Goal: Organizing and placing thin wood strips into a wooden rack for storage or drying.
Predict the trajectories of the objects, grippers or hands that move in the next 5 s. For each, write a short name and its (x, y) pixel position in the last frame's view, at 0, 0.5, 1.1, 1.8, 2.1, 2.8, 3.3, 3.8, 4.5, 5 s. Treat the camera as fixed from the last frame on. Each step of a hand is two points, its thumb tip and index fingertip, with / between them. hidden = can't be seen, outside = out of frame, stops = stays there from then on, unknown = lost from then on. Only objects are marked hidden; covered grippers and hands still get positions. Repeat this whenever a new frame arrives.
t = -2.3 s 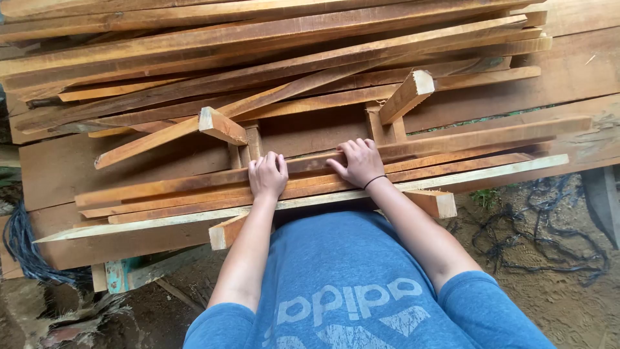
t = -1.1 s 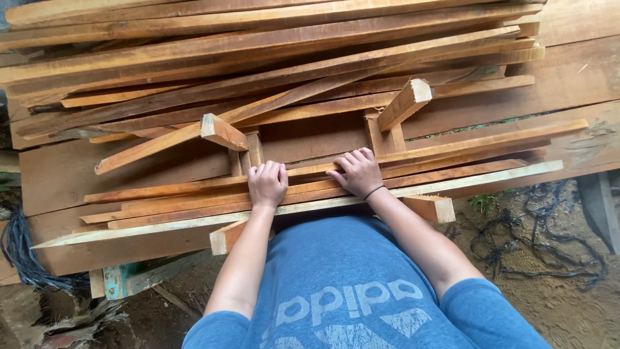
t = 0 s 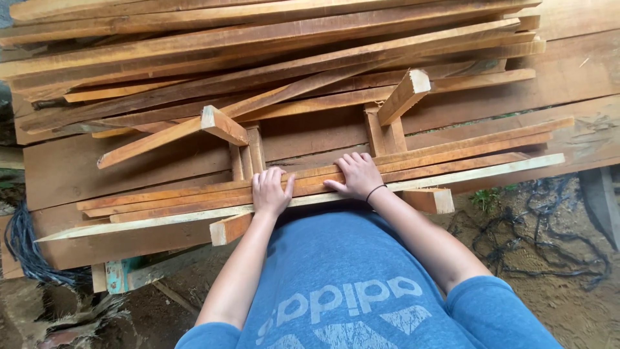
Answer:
pale pointed wood strip: (315, 199) (313, 200) (316, 200) (315, 199) (311, 199) (309, 202) (307, 204) (305, 190) (301, 200) (305, 159)
long orange wood strip: (325, 171) (322, 173) (328, 172) (326, 171) (320, 173) (318, 175) (316, 176) (316, 165) (310, 171) (310, 131)
orange wood strip with angled tip: (315, 180) (313, 183) (317, 182) (315, 181) (311, 183) (307, 185) (306, 186) (305, 175) (300, 183) (303, 141)
short orange wood strip: (320, 189) (318, 191) (322, 190) (320, 189) (316, 190) (314, 192) (313, 194) (313, 181) (306, 190) (307, 149)
left hand: (295, 176)/(284, 174) (302, 210)/(287, 173) (290, 208)/(287, 174) (288, 207)/(286, 171) (290, 208)/(286, 169) (290, 205)/(289, 218) (273, 188)/(279, 188) (269, 176)/(281, 189) (268, 183)/(284, 183) (283, 139)/(289, 151)
right hand: (326, 182)/(337, 163) (343, 207)/(334, 164) (346, 202)/(335, 164) (344, 204)/(331, 161) (341, 203)/(326, 163) (340, 204)/(326, 165) (341, 206)/(325, 167) (339, 199)/(328, 162) (341, 200)/(325, 163) (338, 162)/(325, 120)

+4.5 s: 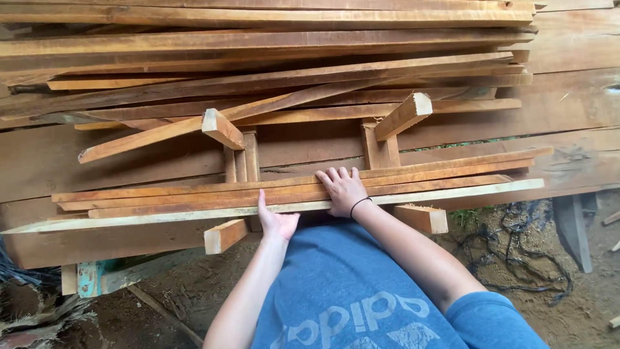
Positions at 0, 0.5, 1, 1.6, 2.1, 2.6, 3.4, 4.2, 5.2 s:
pale pointed wood strip: (294, 207) (300, 166) (308, 176) (304, 199) stops
long orange wood strip: (306, 179) (309, 138) (318, 140) stops
orange wood strip with angled tip: (294, 190) (300, 148) (308, 150) stops
short orange wood strip: (300, 198) (304, 156) (312, 159) stops
long reddish-brown wood strip: (308, 168) (308, 168) (308, 168) (308, 168) (308, 168) (308, 168) (308, 168) (310, 172) (308, 185)
left hand: (261, 189)/(276, 189) (281, 145)/(284, 157) (287, 198)/(275, 177) (285, 211)/(276, 192) (282, 214)/(281, 203) (283, 213)/(284, 203) (289, 193)/(274, 173) (286, 197)/(275, 182) (286, 192)/(270, 183)
right hand: (334, 209)/(320, 172) (332, 170)/(322, 128) (334, 194)/(339, 172) (342, 204)/(343, 187) (338, 207)/(340, 196) (334, 208)/(340, 198) (340, 182)/(349, 164) (337, 182)/(350, 165) (338, 188)/(346, 176)

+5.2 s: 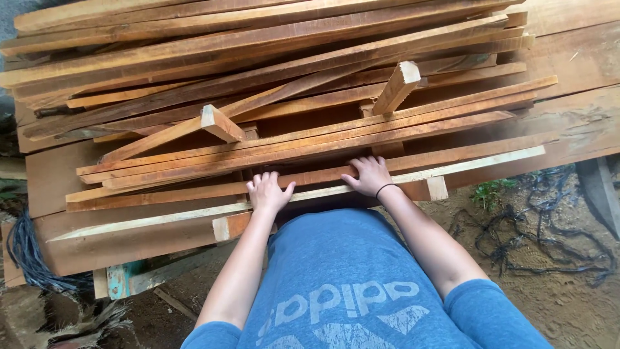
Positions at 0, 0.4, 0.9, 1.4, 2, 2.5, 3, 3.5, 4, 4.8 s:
right hand: (343, 177)/(351, 164) (336, 159)/(349, 154) (336, 178)/(347, 171) (337, 180)/(346, 170) (336, 177)/(344, 169) (337, 178)/(343, 162) (332, 177)/(340, 164) (329, 180)/(339, 169) (335, 185)/(338, 173) (330, 182)/(335, 171)

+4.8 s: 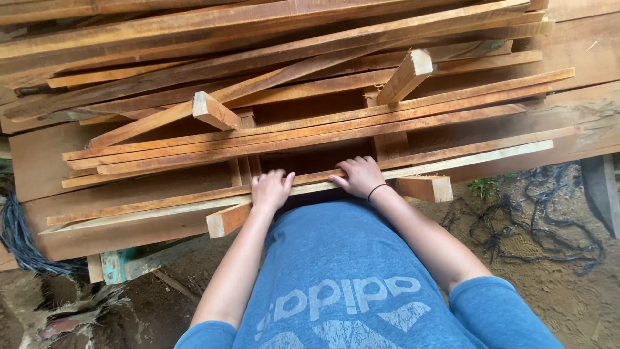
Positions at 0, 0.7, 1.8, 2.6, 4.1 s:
short orange wood strip: (314, 140) (314, 140) (314, 140) (314, 155) (320, 162)
left hand: (292, 174)/(283, 175) (292, 174)/(283, 182) (290, 165)/(273, 142) (288, 168)/(272, 156) (293, 170)/(283, 163)
right hand: (334, 177)/(339, 166) (330, 183)/(338, 169) (331, 163)/(342, 133) (338, 163)/(347, 143) (335, 165)/(347, 152)

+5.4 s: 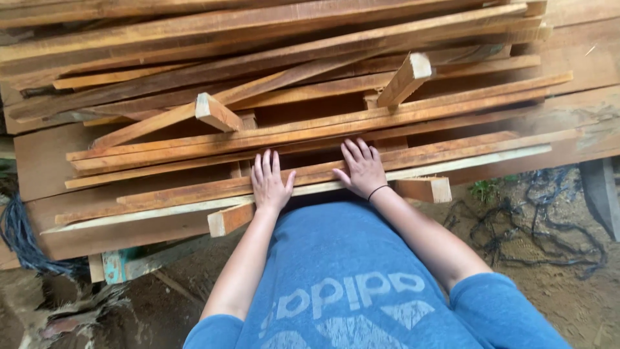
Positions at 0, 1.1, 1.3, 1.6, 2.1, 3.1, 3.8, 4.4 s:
orange wood strip with angled tip: (312, 133) (312, 133) (312, 133) (312, 133) (314, 145) (324, 187) (323, 187) (319, 186)
orange wood strip with dark knot: (304, 147) (308, 164) stops
left hand: (294, 173)/(276, 153) (289, 162)/(279, 165) (289, 165)/(279, 163) (292, 161)/(274, 136) (275, 162)/(272, 146) (284, 203)/(283, 189) (284, 201)/(285, 189) (288, 155)/(279, 149)
right hand: (334, 172)/(343, 146) (330, 167)/(343, 152) (330, 168)/(341, 149) (330, 156)/(342, 125) (342, 149)/(341, 134) (359, 187)/(357, 177) (354, 190)/(349, 178) (338, 151)/(343, 138)

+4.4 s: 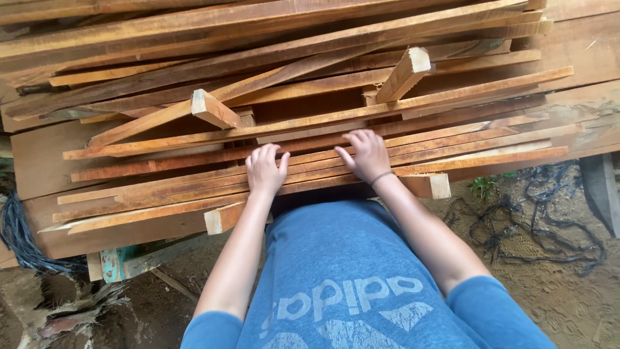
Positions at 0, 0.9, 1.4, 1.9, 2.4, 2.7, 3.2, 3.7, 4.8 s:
reddish-orange wood strip: (312, 143) (313, 155) (317, 164) (320, 162) (319, 170) (316, 178) stops
left hand: (288, 154)/(280, 148) (284, 158)/(279, 154) (283, 157)/(279, 161) (283, 158)/(279, 169) (287, 175)/(286, 173) (283, 173)/(282, 179) (290, 152)/(286, 159) (289, 155)/(285, 158) (288, 161)/(285, 168)
right hand: (338, 150)/(343, 137) (334, 154)/(347, 143) (338, 167)/(345, 152) (339, 171)/(348, 156) (335, 178)/(342, 166) (334, 181)/(339, 171) (332, 153)/(341, 148) (332, 158)/(345, 147) (331, 164)/(341, 162)

